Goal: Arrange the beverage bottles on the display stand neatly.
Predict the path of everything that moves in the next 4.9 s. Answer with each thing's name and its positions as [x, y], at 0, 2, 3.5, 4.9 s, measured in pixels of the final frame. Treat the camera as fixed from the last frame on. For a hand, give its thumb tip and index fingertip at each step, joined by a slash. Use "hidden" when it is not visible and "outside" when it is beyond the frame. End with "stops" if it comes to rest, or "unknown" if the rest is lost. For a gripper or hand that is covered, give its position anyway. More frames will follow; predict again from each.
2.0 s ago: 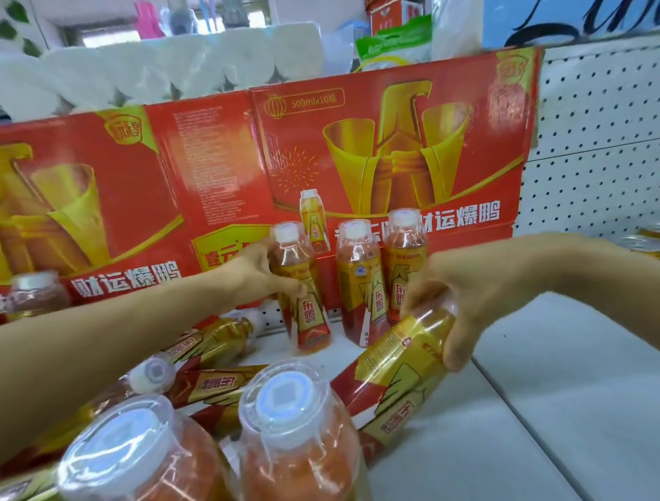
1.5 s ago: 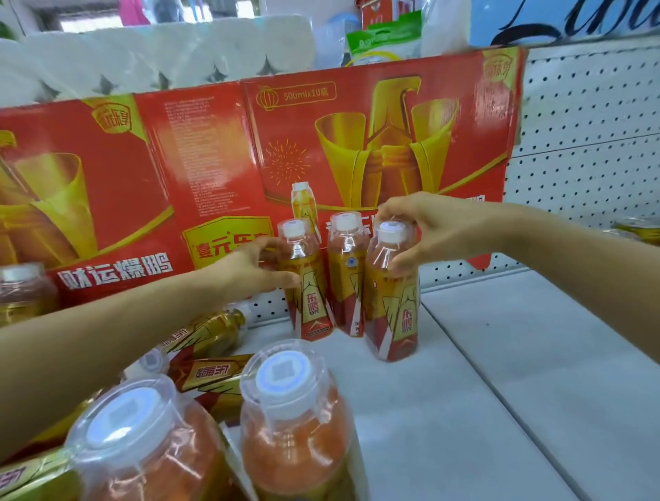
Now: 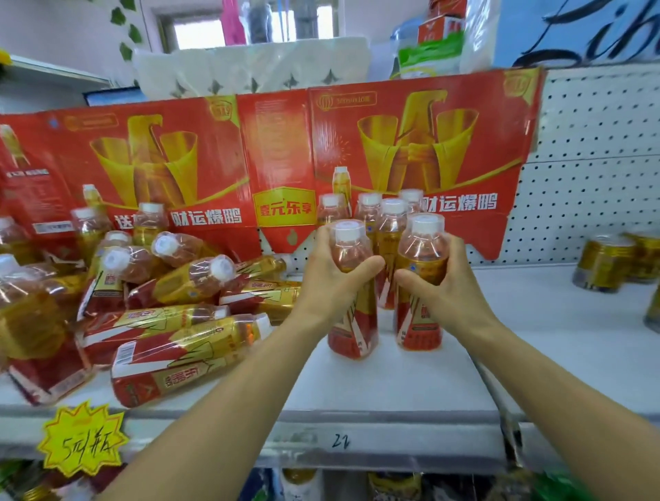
gold and red drink bottle: [352, 289] [349, 241] stops
gold and red drink bottle: [421, 282] [433, 255] stops
gold and red drink bottle: [263, 300] [292, 271] [303, 257] [303, 257]
gold and red drink bottle: [191, 358] [145, 316] [335, 298] [280, 281]
gold and red drink bottle: [184, 284] [184, 284] [184, 284] [201, 274]
left hand: [384, 258]/[356, 229] [204, 304]/[183, 257] [303, 281]/[296, 263] [209, 282]/[194, 241]
right hand: [395, 272]/[427, 231] [287, 254]/[281, 222] [320, 267]/[359, 218] [251, 239]/[274, 245]

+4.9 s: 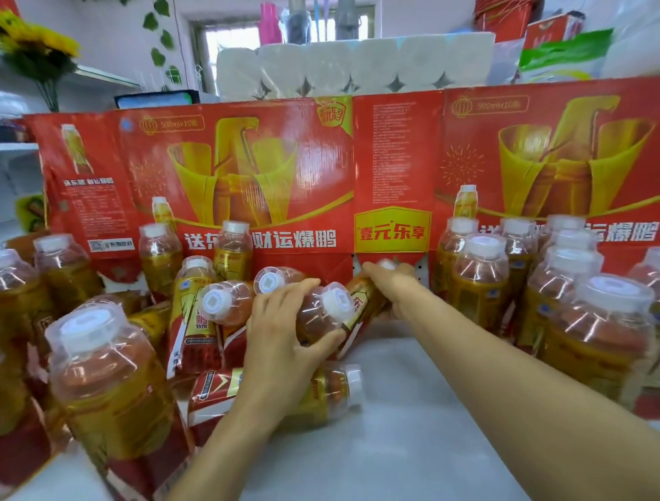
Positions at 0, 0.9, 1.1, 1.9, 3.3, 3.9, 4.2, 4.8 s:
gold and red drink bottle: [361, 302] [390, 251] stops
gold and red drink bottle: [309, 315] [328, 324] [347, 316] [397, 309] stops
gold and red drink bottle: [276, 400] [276, 400] [276, 400] [362, 375] [444, 367] stops
gold and red drink bottle: [229, 307] [229, 307] [229, 307] [229, 307] [340, 300] [355, 297] [339, 288] [339, 288]
left hand: [340, 333]/[319, 278] [322, 271]/[317, 253] [322, 305]/[303, 273] [411, 390]/[387, 311] [352, 248]/[330, 227] [360, 245]/[353, 222] [354, 328]/[344, 280] [160, 427]/[34, 383]
right hand: [358, 269]/[379, 276] [319, 312]/[307, 245] [319, 294]/[331, 248] [404, 253]/[401, 218] [392, 297]/[390, 244] [388, 280]/[395, 243] [403, 303]/[413, 252] [430, 363]/[430, 281]

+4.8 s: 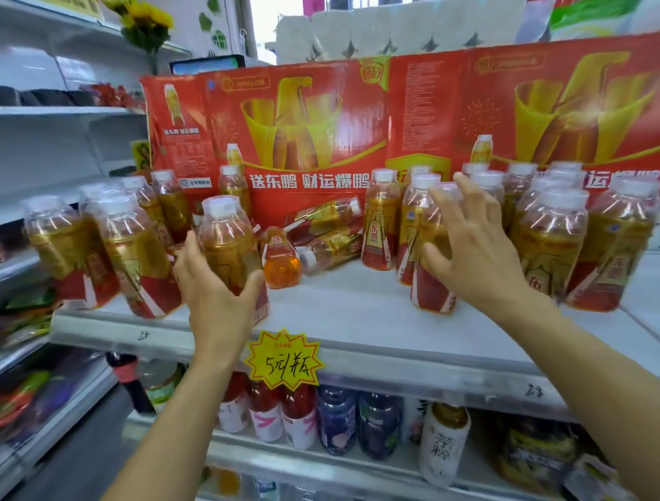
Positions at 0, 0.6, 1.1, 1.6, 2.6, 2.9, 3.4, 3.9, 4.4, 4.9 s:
gold and red drink bottle: [322, 219] [322, 219] [322, 219] [322, 219] [315, 203] [290, 196] [271, 193] [273, 188] [247, 178] [247, 178]
gold and red drink bottle: [332, 250] [332, 250] [332, 250] [318, 250] [320, 241] [325, 213] [336, 212] [340, 210] [331, 195] [331, 195]
gold and red drink bottle: [278, 258] [278, 258] [278, 258] [278, 258] [278, 258] [278, 258] [278, 258] [278, 258] [275, 254] [280, 233]
gold and red drink bottle: [232, 260] [384, 257] [391, 254] stops
left hand: [260, 270]/[195, 233] [416, 280]/[371, 236] [342, 268]/[330, 240] [289, 230]/[273, 223] [321, 223]/[320, 207] [309, 211]/[301, 198] [298, 213]/[288, 185] [305, 211]/[299, 186] [261, 219]/[251, 207] [265, 249]/[257, 237]
right hand: [431, 245]/[435, 189] [450, 225]/[435, 182] [410, 192]/[391, 152] [310, 263]/[301, 239] [314, 253]/[307, 225] [309, 201]/[330, 179] [331, 188]/[336, 170] [336, 175]/[347, 150] [253, 252]/[278, 246] [265, 244]/[296, 210]

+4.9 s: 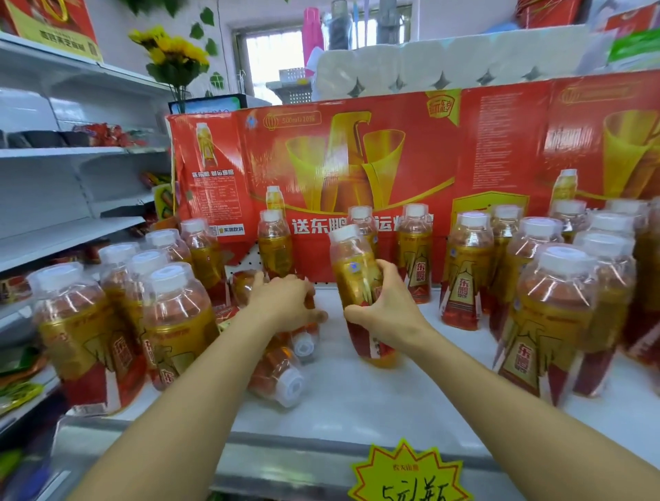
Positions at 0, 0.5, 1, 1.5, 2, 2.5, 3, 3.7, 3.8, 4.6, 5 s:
gold and red drink bottle: [363, 296] [386, 287] [388, 284] [393, 283] [396, 288] [431, 284] [432, 273] stops
gold and red drink bottle: [299, 325] [304, 327] [312, 303] [334, 306] [350, 272] [384, 277] [374, 278] stops
gold and red drink bottle: [270, 370] [270, 370] [270, 370] [270, 370] [270, 370] [270, 370] [270, 370] [270, 370] [270, 370] [270, 370] [276, 351]
gold and red drink bottle: [180, 322] [180, 322] [180, 322] [180, 322] [180, 322] [180, 322] [180, 322] [200, 345] [211, 348] [404, 310] [410, 310]
left hand: [329, 312]/[312, 296] [319, 353]/[330, 310] [346, 329]/[355, 335] [344, 308]/[373, 296] [354, 229]/[358, 214] [394, 224]/[398, 209] [310, 308]/[311, 275] [153, 331]/[124, 277] [165, 322]/[119, 267] [281, 359]/[279, 294] [296, 365]/[296, 323]
right hand: [344, 312]/[368, 263] [365, 304]/[395, 263] [368, 303]/[401, 262] [370, 300]/[406, 261] [387, 241]/[379, 218] [413, 239]/[415, 214] [348, 258]/[339, 231] [155, 357]/[192, 299] [165, 361]/[203, 303] [389, 301]/[427, 268] [392, 298]/[434, 265]

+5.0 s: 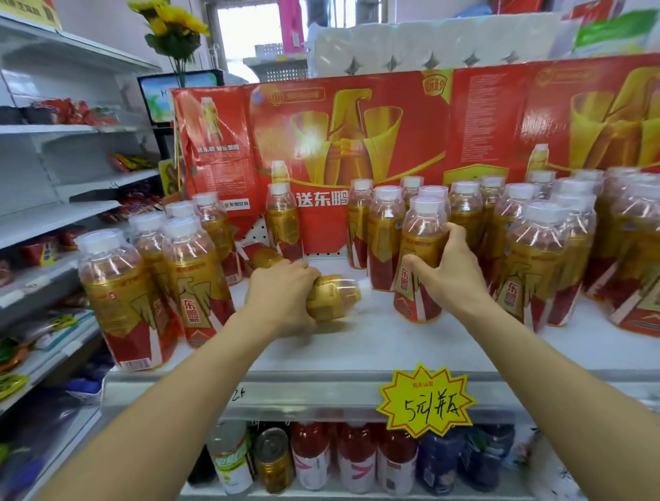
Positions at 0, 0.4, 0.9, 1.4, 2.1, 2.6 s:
gold and red drink bottle: [315, 297] [371, 264] [390, 260] stops
gold and red drink bottle: [422, 260] [426, 262] [438, 259] [435, 268] stops
gold and red drink bottle: [260, 256] [260, 256] [260, 256] [260, 256] [282, 251] [338, 248]
gold and red drink bottle: [198, 281] [198, 281] [198, 281] [198, 281] [233, 278] [286, 259]
left hand: [321, 316]/[317, 281] [389, 277]/[370, 254] [410, 275]/[385, 248] [228, 248]/[208, 199] [245, 215]/[243, 200] [296, 202]/[298, 195]
right hand: [403, 254]/[437, 225] [411, 256]/[446, 221] [424, 254]/[469, 207] [281, 278]/[292, 250] [284, 246]/[301, 219] [335, 220]/[319, 188]

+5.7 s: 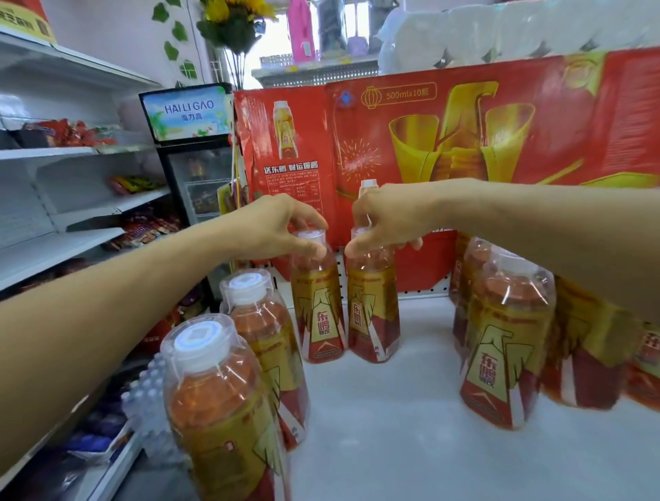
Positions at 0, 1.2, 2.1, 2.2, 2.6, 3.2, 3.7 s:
gold and red drink bottle: [387, 256] [387, 256] [414, 280] [414, 282] [413, 287] [415, 287] [412, 295]
left hand: [331, 254]/[332, 229] [339, 248]/[345, 208] [368, 241]/[377, 226] [369, 246]/[376, 227] [367, 252]/[375, 222] [370, 263]/[375, 215] [325, 216]/[342, 176]

